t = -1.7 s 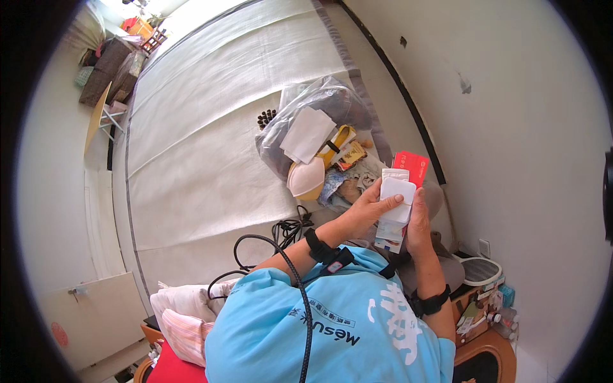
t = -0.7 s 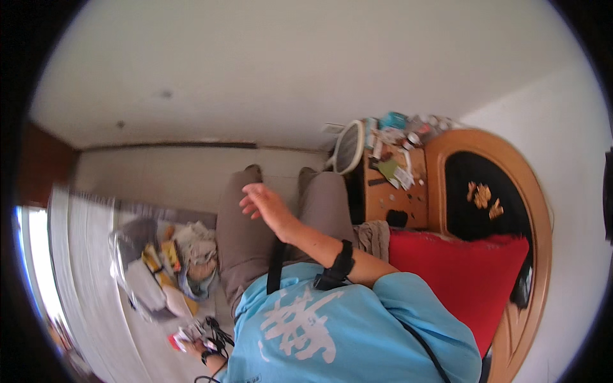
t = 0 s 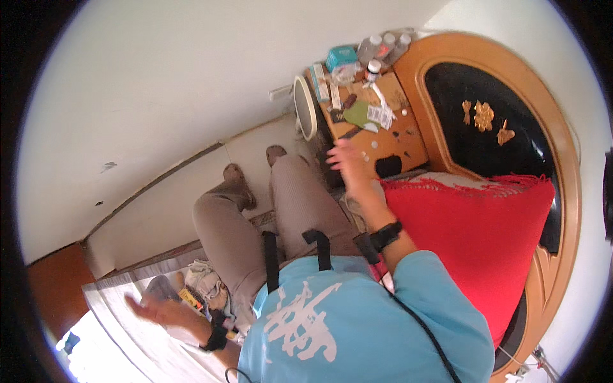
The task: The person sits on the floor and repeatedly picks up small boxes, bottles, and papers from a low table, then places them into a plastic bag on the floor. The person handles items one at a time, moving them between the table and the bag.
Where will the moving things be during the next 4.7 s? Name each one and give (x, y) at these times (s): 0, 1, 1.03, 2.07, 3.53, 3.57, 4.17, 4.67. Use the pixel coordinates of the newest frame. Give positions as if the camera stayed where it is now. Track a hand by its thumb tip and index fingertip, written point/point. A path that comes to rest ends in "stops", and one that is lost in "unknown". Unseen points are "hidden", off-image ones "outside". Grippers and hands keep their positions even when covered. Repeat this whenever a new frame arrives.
white plastic wrapper: (379, 96) (379, 96) (379, 96) (376, 98) (258, 363) (265, 366) hidden hidden
left hand: (143, 296)/(127, 295) (249, 190)/(247, 180) (248, 188)/(246, 178) (304, 186)/(306, 180) (252, 357)/(249, 357) (260, 355)/(256, 356) (289, 169)/(288, 157) (321, 174)/(324, 171)
right hand: (338, 148)/(335, 143) (373, 223)/(374, 212) (375, 224)/(375, 214) (380, 109)/(382, 107) (236, 197)/(234, 198) (242, 187)/(241, 188) (386, 130)/(390, 128) (375, 124)/(388, 116)

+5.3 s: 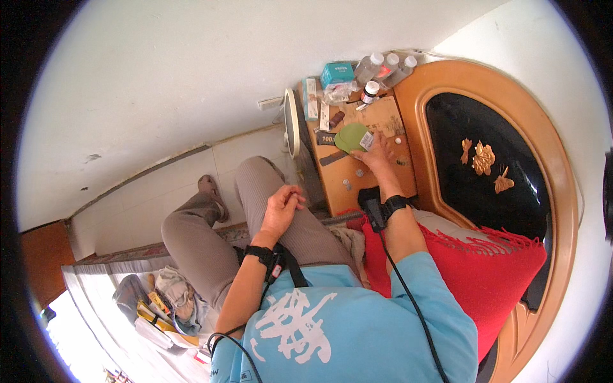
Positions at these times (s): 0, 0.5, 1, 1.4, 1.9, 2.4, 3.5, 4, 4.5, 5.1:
white barcode labels: (368, 141) (369, 143) (369, 147) (378, 151) (403, 169) (385, 162) (397, 165) stops
green insole: (351, 136) (353, 137) (352, 142) (362, 137) (399, 149) (368, 154) (379, 161) stops
green insole: hidden hidden hidden (353, 144) (372, 156) (370, 166) (376, 170) hidden hidden hidden
right hand: (355, 152)/(376, 131) (360, 149)/(373, 131) (366, 157)/(375, 144) (376, 150)/(378, 142) (405, 165)/(402, 164) (385, 165)/(386, 155) (390, 173)/(397, 162) (372, 159)/(373, 152) (371, 136)/(371, 138) (376, 137)/(373, 138)

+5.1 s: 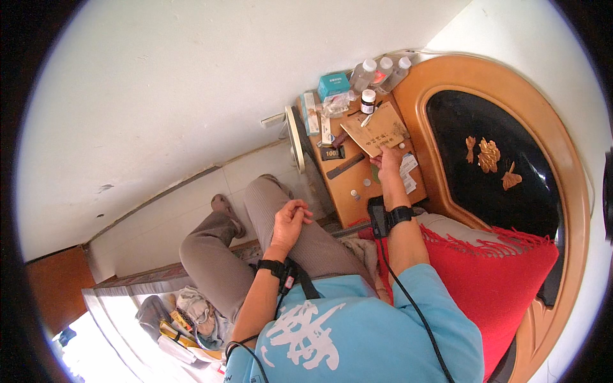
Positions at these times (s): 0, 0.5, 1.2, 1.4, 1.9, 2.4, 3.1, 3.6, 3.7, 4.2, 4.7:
tan notebook with calligraphy: (375, 129) (382, 141) (313, 161) (268, 176) (238, 158) (190, 200) (150, 336) outside outside (222, 366) (222, 366)
left hand: (301, 209)/(307, 205) (301, 208)/(306, 206) (283, 211)/(292, 199) (255, 220)/(266, 208) (222, 234)/(205, 213) (195, 243)/(194, 228) (181, 346)/(180, 341) outside outside (268, 372)/(265, 375) (189, 275)/(169, 272)
right hand: (380, 143)/(378, 145) (386, 154)/(388, 156) (342, 188)/(342, 182) (306, 196)/(303, 189) (235, 148)/(234, 144) (229, 150)/(230, 141) (246, 176)/(245, 160) (261, 171)/(259, 159) (261, 170)/(258, 159) (269, 177)/(267, 165) (337, 138)/(347, 132)

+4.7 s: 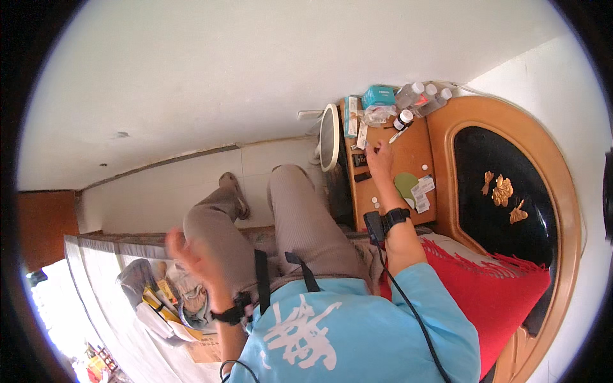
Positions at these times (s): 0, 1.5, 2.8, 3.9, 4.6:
long blue and white box: (351, 117) (351, 111) (319, 200) stops
slim white box: (362, 135) hidden (321, 200) stops
small brown case: hidden hidden (377, 164) (360, 183) (350, 189)
dark brown comb: (363, 176) (363, 176) (363, 176) (358, 172) (346, 193)
left hand: (196, 245)/(174, 237) (307, 210)/(309, 199) (327, 190)/(335, 189) (330, 190)/(336, 189) (329, 191)/(335, 182)
right hand: (368, 146)/(377, 143) (346, 123)/(358, 122) (381, 172)/(381, 161) (358, 189)/(365, 181) (345, 192)/(351, 187)

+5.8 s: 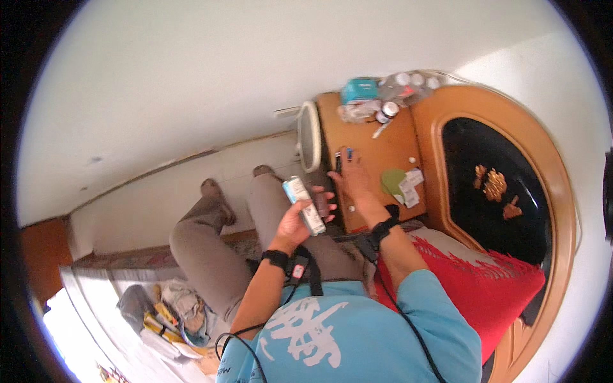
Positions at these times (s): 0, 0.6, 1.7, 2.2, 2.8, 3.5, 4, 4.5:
long blue and white box: (303, 205) (303, 205) (223, 247) (174, 304) (242, 348) hidden hidden hidden
slim white box: (307, 201) (308, 202) (235, 248) (184, 301) (246, 348) hidden hidden hidden
black packet marked 100: (339, 163) (346, 168) (240, 224) (183, 294) (238, 342) hidden hidden hidden
small blue and white tag: (350, 153) hidden (244, 244) hidden hidden hidden hidden hidden
left hand: (308, 201)/(321, 189) (311, 202)/(322, 189) (229, 243)/(231, 220) (176, 298)/(171, 286) (237, 350)/(233, 344) (195, 343)/(185, 354) (292, 232)/(288, 208) (314, 225)/(315, 219)
right hand: (334, 172)/(344, 150) (345, 171)/(350, 162) (237, 241)/(233, 225) (179, 293)/(168, 285) (217, 331)/(210, 324) (283, 174)/(279, 168) (338, 112)/(357, 108) (346, 128)/(352, 118)

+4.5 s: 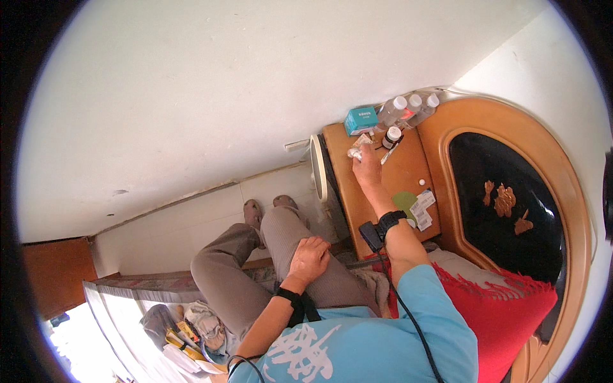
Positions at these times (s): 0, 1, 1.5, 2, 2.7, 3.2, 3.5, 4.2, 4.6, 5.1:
crumpled clear plastic packet: (360, 147) (360, 135) (357, 135) (362, 132) (363, 136) (362, 140) (366, 148) (272, 263) (221, 305) (209, 354)
teal box: (361, 120) (361, 120) (360, 118) (359, 119) (356, 120) (356, 123) (357, 130) (250, 249) (212, 290) (207, 352)
left hand: (326, 253)/(327, 247) (324, 250)/(325, 245) (325, 250)/(325, 245) (325, 249)/(326, 242) (326, 248)/(326, 243) (327, 247)/(327, 240) (327, 246)/(328, 241) (258, 263)/(254, 239) (234, 294)/(214, 282) (225, 354)/(215, 352)
right hand: (354, 156)/(359, 146) (356, 142)/(374, 108) (357, 145)/(366, 110) (368, 141)/(367, 108) (367, 141)/(366, 104) (362, 137)/(364, 109) (365, 144)/(368, 115) (274, 259)/(262, 211) (230, 296)/(204, 267) (218, 354)/(197, 342)

